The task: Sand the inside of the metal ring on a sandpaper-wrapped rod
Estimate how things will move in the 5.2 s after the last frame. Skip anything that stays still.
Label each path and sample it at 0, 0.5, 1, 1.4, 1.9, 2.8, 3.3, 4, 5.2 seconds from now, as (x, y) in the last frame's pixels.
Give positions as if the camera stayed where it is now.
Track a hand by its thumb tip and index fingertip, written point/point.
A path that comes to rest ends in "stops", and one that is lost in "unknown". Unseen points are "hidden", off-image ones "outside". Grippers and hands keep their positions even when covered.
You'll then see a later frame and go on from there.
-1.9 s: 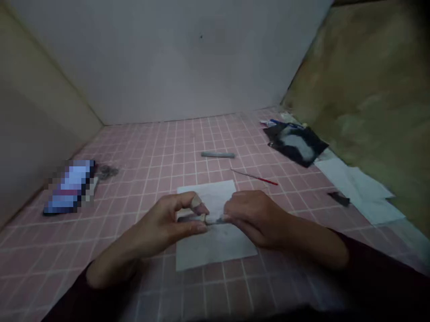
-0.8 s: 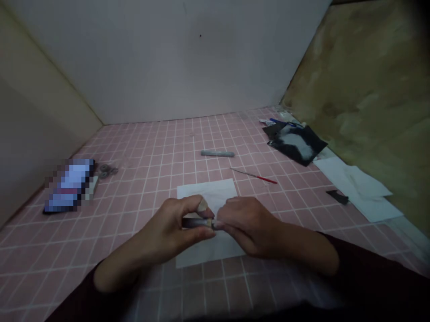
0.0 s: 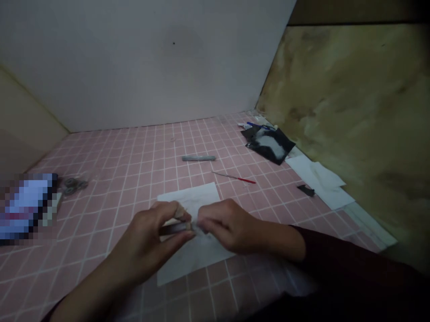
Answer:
metal ring: (189, 226) (192, 229) (190, 229) (192, 225) (190, 229) (189, 233) (188, 242) (196, 222) (193, 228)
sandpaper-wrapped rod: (193, 226) (196, 230) (195, 229) (195, 225) (195, 229) (193, 232) (193, 242) (199, 222) (197, 227)
left hand: (190, 232)/(188, 227) (193, 237)/(189, 237) (194, 238)/(189, 236) (192, 231)/(188, 231) (195, 237)/(189, 238) (196, 240)/(184, 240) (198, 252)/(184, 255) (196, 230)/(191, 227) (199, 238)/(189, 238)
right hand: (198, 226)/(206, 238) (193, 226)/(208, 242) (199, 231)/(207, 241) (193, 219)/(205, 238) (199, 231)/(207, 241) (197, 232)/(205, 241) (201, 240)/(207, 247) (197, 212)/(211, 231) (198, 227)/(211, 240)

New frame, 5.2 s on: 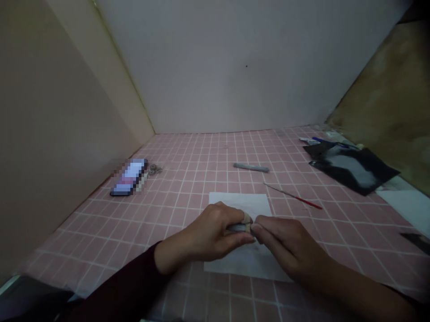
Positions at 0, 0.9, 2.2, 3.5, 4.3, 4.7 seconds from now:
metal ring: (249, 228) (251, 226) (250, 226) (251, 225) (244, 246) (253, 220)
sandpaper-wrapped rod: (253, 229) (255, 227) (253, 228) (254, 226) (247, 248) (256, 221)
left hand: (256, 240)/(243, 237) (251, 229)/(243, 232) (252, 233)/(243, 233) (250, 230)/(249, 228) (252, 258)/(241, 267) (250, 230)/(249, 219)
right hand: (255, 229)/(266, 248) (252, 213)/(264, 238) (252, 216)/(265, 241) (253, 214)/(266, 239) (260, 250)/(261, 262) (255, 212)/(266, 234)

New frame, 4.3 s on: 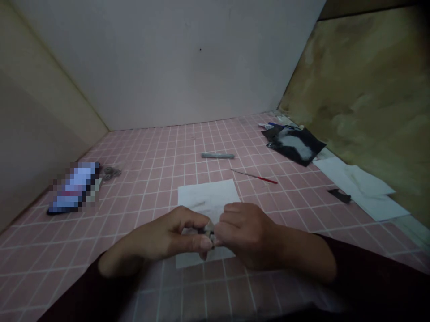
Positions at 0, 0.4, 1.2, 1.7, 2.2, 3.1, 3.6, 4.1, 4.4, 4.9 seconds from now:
metal ring: (209, 234) (218, 207) (216, 214) (212, 219) (211, 230) (214, 212) (215, 211) (211, 224) (216, 211) (212, 211)
sandpaper-wrapped rod: (212, 235) (221, 207) (220, 214) (216, 220) (214, 231) (218, 212) (219, 212) (215, 224) (220, 211) (218, 211)
left hand: (215, 245)/(208, 256) (216, 217)/(214, 206) (217, 221)/(215, 219) (216, 228)/(211, 230) (216, 235)/(211, 243) (213, 217)/(214, 218) (213, 215)/(214, 215) (215, 230)/(208, 237) (215, 217)/(215, 216) (213, 218)/(213, 212)
right hand: (223, 235)/(226, 245) (219, 198)/(231, 217) (218, 203)/(229, 224) (221, 221)/(229, 232) (221, 233)/(227, 239) (218, 204)/(229, 223) (218, 203)/(229, 222) (220, 226)/(226, 233) (218, 202)/(230, 221) (221, 206)/(233, 222)

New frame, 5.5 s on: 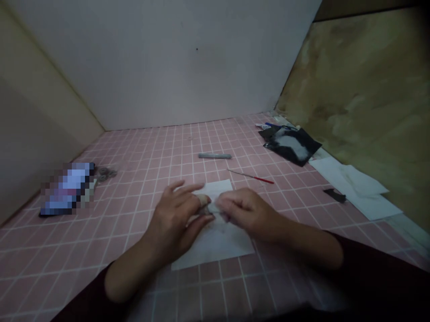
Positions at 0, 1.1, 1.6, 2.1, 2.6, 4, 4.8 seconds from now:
metal ring: (206, 209) (208, 219) (204, 218) (204, 233) (200, 211) (204, 219) (195, 205)
sandpaper-wrapped rod: (213, 208) (212, 219) (212, 218) (208, 234) (217, 206) (212, 219) (215, 199)
left hand: (206, 213)/(205, 205) (207, 222)/(203, 223) (209, 226)/(205, 222) (206, 237)/(207, 246) (204, 217)/(203, 214) (206, 224)/(207, 220) (200, 214)/(200, 205)
right hand: (219, 200)/(231, 220) (216, 208)/(231, 228) (216, 219)/(230, 231) (220, 230)/(220, 239) (219, 201)/(234, 222) (222, 208)/(232, 226) (225, 195)/(239, 214)

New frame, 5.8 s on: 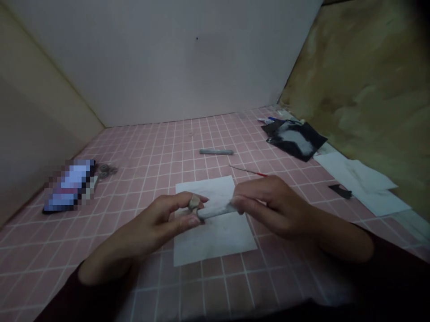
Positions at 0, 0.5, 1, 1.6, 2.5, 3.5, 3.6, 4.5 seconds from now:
metal ring: (196, 215) (201, 207) (200, 212) (201, 208) (197, 204) (204, 208) (205, 209) (199, 212)
sandpaper-wrapped rod: (216, 210) (213, 205) (211, 212) (211, 207) (211, 202) (211, 207) (212, 207) (210, 213)
left hand: (200, 219)/(207, 220) (202, 213)/(200, 204) (199, 210)/(201, 218) (202, 212)/(202, 200) (201, 210)/(200, 199) (203, 213)/(204, 202) (203, 212)/(203, 202) (200, 212)/(200, 207)
right hand: (230, 208)/(243, 223) (226, 198)/(243, 218) (228, 207)/(239, 221) (225, 194)/(236, 218) (224, 194)/(235, 218) (221, 197)/(231, 222) (219, 197)/(231, 217) (227, 208)/(238, 223)

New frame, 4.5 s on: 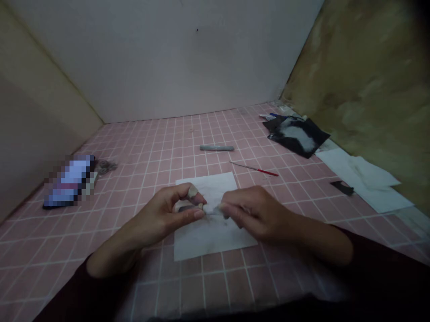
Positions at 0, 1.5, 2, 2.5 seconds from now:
left hand: (202, 208)/(202, 204) (204, 211)/(204, 200) (205, 209)/(204, 199) (210, 217)/(211, 210)
right hand: (229, 204)/(240, 220) (226, 197)/(239, 217) (224, 195)/(235, 213) (223, 214)/(236, 224)

